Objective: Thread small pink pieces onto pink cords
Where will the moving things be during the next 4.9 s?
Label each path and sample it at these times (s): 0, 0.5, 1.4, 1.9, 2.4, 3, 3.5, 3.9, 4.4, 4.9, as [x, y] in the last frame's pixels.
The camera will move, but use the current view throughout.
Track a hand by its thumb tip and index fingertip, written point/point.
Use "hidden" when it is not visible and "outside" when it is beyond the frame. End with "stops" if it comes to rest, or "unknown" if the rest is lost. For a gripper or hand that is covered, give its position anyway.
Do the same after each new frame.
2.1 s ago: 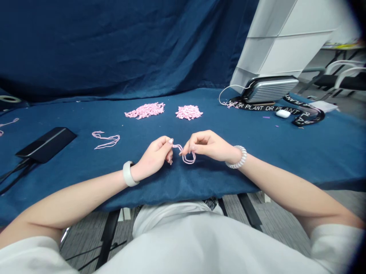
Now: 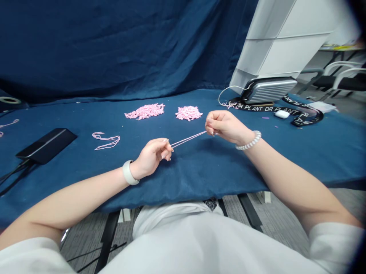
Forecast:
pink cord: [189, 139] [192, 144] [179, 159] [181, 153] [180, 155] [180, 155] [179, 156] [179, 155] [179, 151] [178, 152]
left hand: [167, 142]/[170, 150] [178, 158]/[182, 156] [179, 147]/[174, 145] [181, 150]/[179, 150] [181, 150]/[175, 151] [183, 151]/[180, 157] [184, 152]/[179, 157] [185, 154]/[179, 159] [183, 151]/[178, 157] [183, 151]/[178, 157]
right hand: [206, 121]/[211, 125] [198, 130]/[206, 135] [179, 148]/[185, 152] [181, 143]/[186, 147] [182, 147]/[186, 149] [182, 148]/[185, 151] [179, 148]/[180, 150] [179, 151]/[180, 152] [182, 143]/[180, 145] [179, 145]/[182, 150]

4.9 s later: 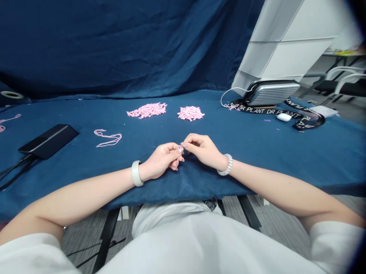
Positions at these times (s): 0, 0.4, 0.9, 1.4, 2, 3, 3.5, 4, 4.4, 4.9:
left hand: [185, 150]/[180, 156] [186, 151]/[181, 156] [185, 151]/[180, 158] [184, 150]/[179, 158] [183, 148]/[179, 155] [186, 154]/[182, 160] [183, 148]/[181, 157] [187, 153]/[183, 157] [187, 153]/[181, 158] [190, 156]/[183, 161]
right hand: [182, 144]/[184, 150] [182, 143]/[186, 148] [183, 142]/[183, 147] [181, 150]/[180, 152] [181, 147]/[180, 149] [179, 158]/[176, 156] [180, 149]/[180, 150] [179, 148]/[182, 151] [185, 141]/[182, 143] [183, 148]/[187, 154]

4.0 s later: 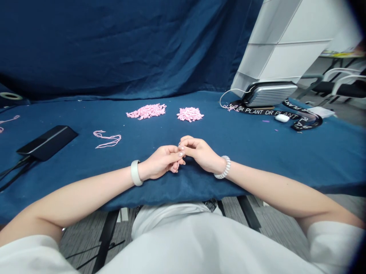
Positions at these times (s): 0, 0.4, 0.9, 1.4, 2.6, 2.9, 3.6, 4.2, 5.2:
left hand: [186, 154]/[182, 157] [187, 154]/[180, 159] [189, 157]/[182, 161] [191, 161]/[182, 165] [190, 158]/[183, 163] [189, 158]/[183, 162] [190, 157]/[185, 158] [187, 155]/[183, 158] [185, 154]/[188, 151]
right hand: [178, 149]/[182, 152] [184, 141]/[181, 143] [183, 148]/[186, 155] [183, 145]/[188, 151] [186, 147]/[187, 151] [182, 148]/[190, 156] [183, 149]/[191, 155] [184, 149]/[190, 155] [188, 138]/[195, 147]

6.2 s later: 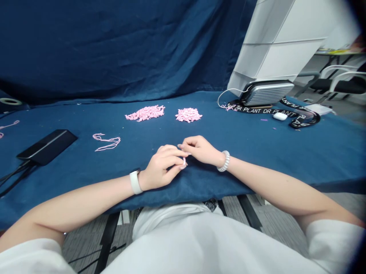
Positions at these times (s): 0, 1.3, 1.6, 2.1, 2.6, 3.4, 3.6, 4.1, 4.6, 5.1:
pink cord: [184, 161] [180, 148] [178, 146] [180, 150] [179, 148] [181, 159] [183, 157] [182, 159] [179, 150] [178, 148]
left hand: [182, 165]/[185, 167] [180, 148]/[181, 147] [178, 147]/[180, 144] [183, 152]/[183, 153] [181, 149]/[181, 149] [186, 162]/[180, 162] [185, 160]/[181, 160] [185, 160]/[181, 161] [180, 150]/[177, 151] [179, 149]/[177, 149]
right hand: [179, 146]/[188, 155] [181, 141]/[185, 147] [180, 141]/[185, 147] [181, 145]/[185, 151] [181, 144]/[185, 149] [176, 154]/[181, 153] [178, 143]/[183, 156] [176, 153]/[184, 161] [179, 149]/[183, 154] [181, 147]/[183, 151]

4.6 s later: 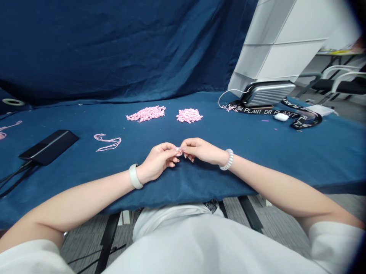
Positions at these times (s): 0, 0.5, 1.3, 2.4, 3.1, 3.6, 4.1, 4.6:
pink cord: [180, 151] [179, 149] [178, 151] [180, 156] hidden hidden [182, 144] [181, 144]
left hand: [181, 151]/[178, 152] [179, 150]/[177, 150] [180, 151]/[176, 153] [183, 153]/[180, 156] [178, 148]/[177, 147] [175, 151]/[177, 150] [175, 144]/[176, 144] [182, 144]/[177, 145]
right hand: [180, 150]/[183, 155] [182, 148]/[183, 152] [183, 149]/[182, 152] [183, 155]/[183, 157] [186, 156]/[185, 156] [184, 154]/[189, 157] [185, 145]/[182, 149] [182, 145]/[180, 146]

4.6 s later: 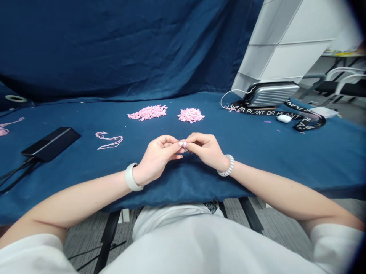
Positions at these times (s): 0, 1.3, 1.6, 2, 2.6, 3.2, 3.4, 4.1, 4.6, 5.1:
left hand: [184, 144]/[179, 145] [181, 144]/[177, 139] [182, 144]/[176, 138] [180, 144]/[175, 137] [179, 143]/[175, 138] [182, 144]/[181, 148] [180, 141]/[178, 150] [180, 144]/[182, 147] [179, 146]/[180, 149] [182, 150]/[181, 153]
right hand: [184, 145]/[182, 146] [183, 144]/[181, 143] [183, 145]/[181, 144] [185, 144]/[181, 144] [187, 142]/[187, 144] [182, 147]/[182, 150] [181, 148]/[182, 152] [180, 145]/[185, 152] stops

